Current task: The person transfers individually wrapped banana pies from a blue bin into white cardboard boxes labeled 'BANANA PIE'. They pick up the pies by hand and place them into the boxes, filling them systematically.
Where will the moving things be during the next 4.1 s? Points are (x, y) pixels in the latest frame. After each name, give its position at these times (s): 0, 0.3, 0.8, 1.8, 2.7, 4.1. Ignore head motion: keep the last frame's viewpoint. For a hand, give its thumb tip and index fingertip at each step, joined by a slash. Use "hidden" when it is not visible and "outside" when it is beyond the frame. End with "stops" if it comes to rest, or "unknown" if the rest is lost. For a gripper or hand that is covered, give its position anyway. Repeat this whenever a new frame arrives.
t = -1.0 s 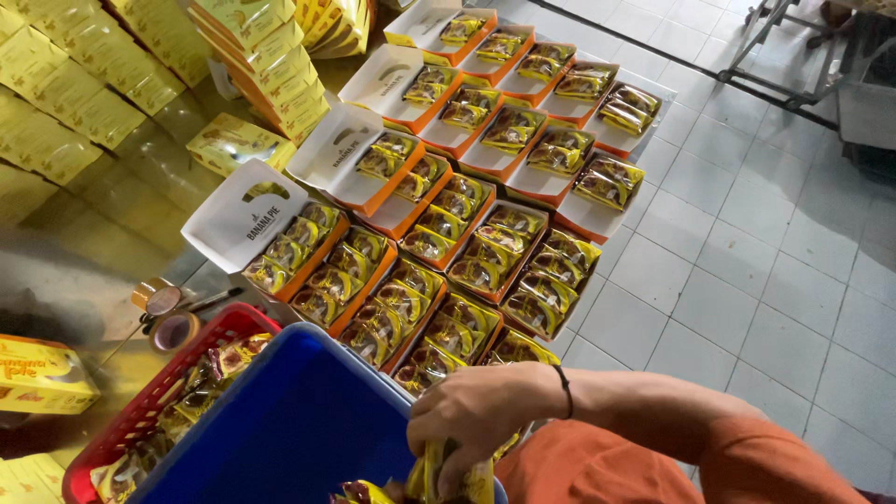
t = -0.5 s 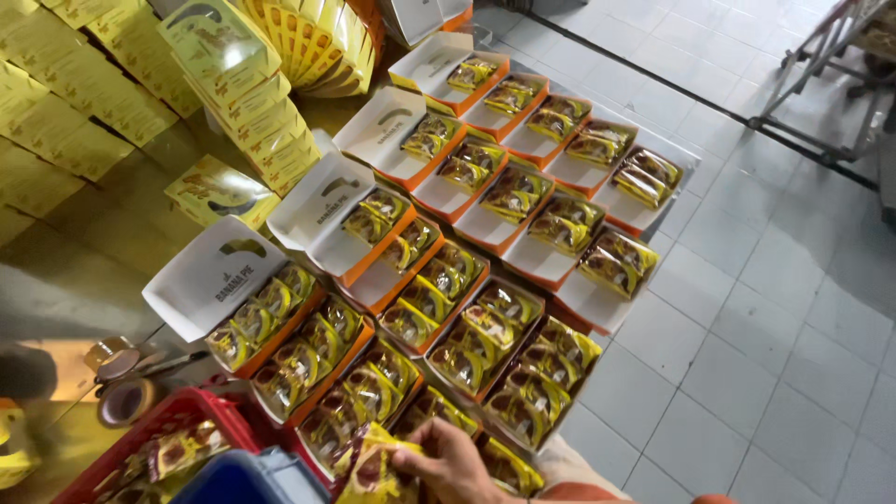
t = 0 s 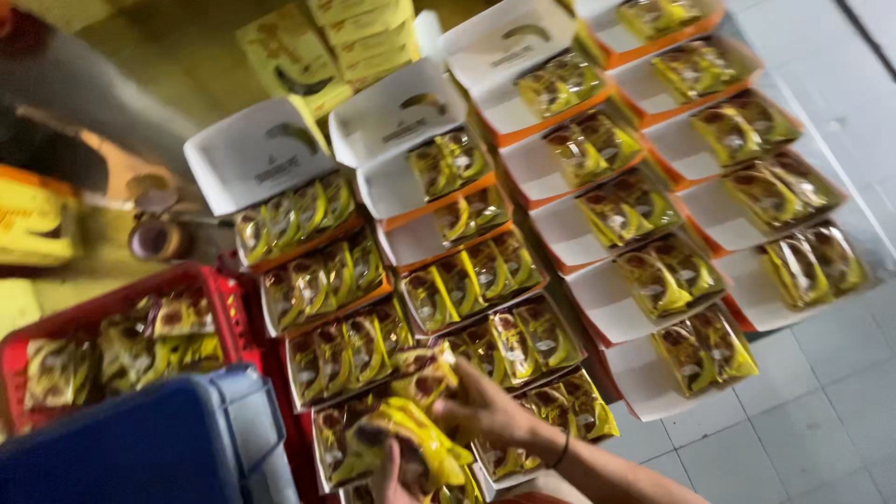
yellow wrapped banana pie: (424, 374) (443, 258) (427, 240) (417, 235) hidden hidden
yellow wrapped banana pie: (409, 441) (418, 407) (403, 435) (419, 372) (452, 227) (447, 223)
left hand: (399, 440)/(411, 465) (438, 450)/(405, 404) (396, 433)/(408, 436) (418, 383)/(419, 367) (436, 255)/(429, 238) (449, 252)/(431, 225)
right hand: (434, 409)/(420, 377) (445, 258)/(447, 280) (438, 240)/(444, 242) (441, 234)/(439, 244) (450, 237)/(470, 242) (469, 238)/(465, 216)

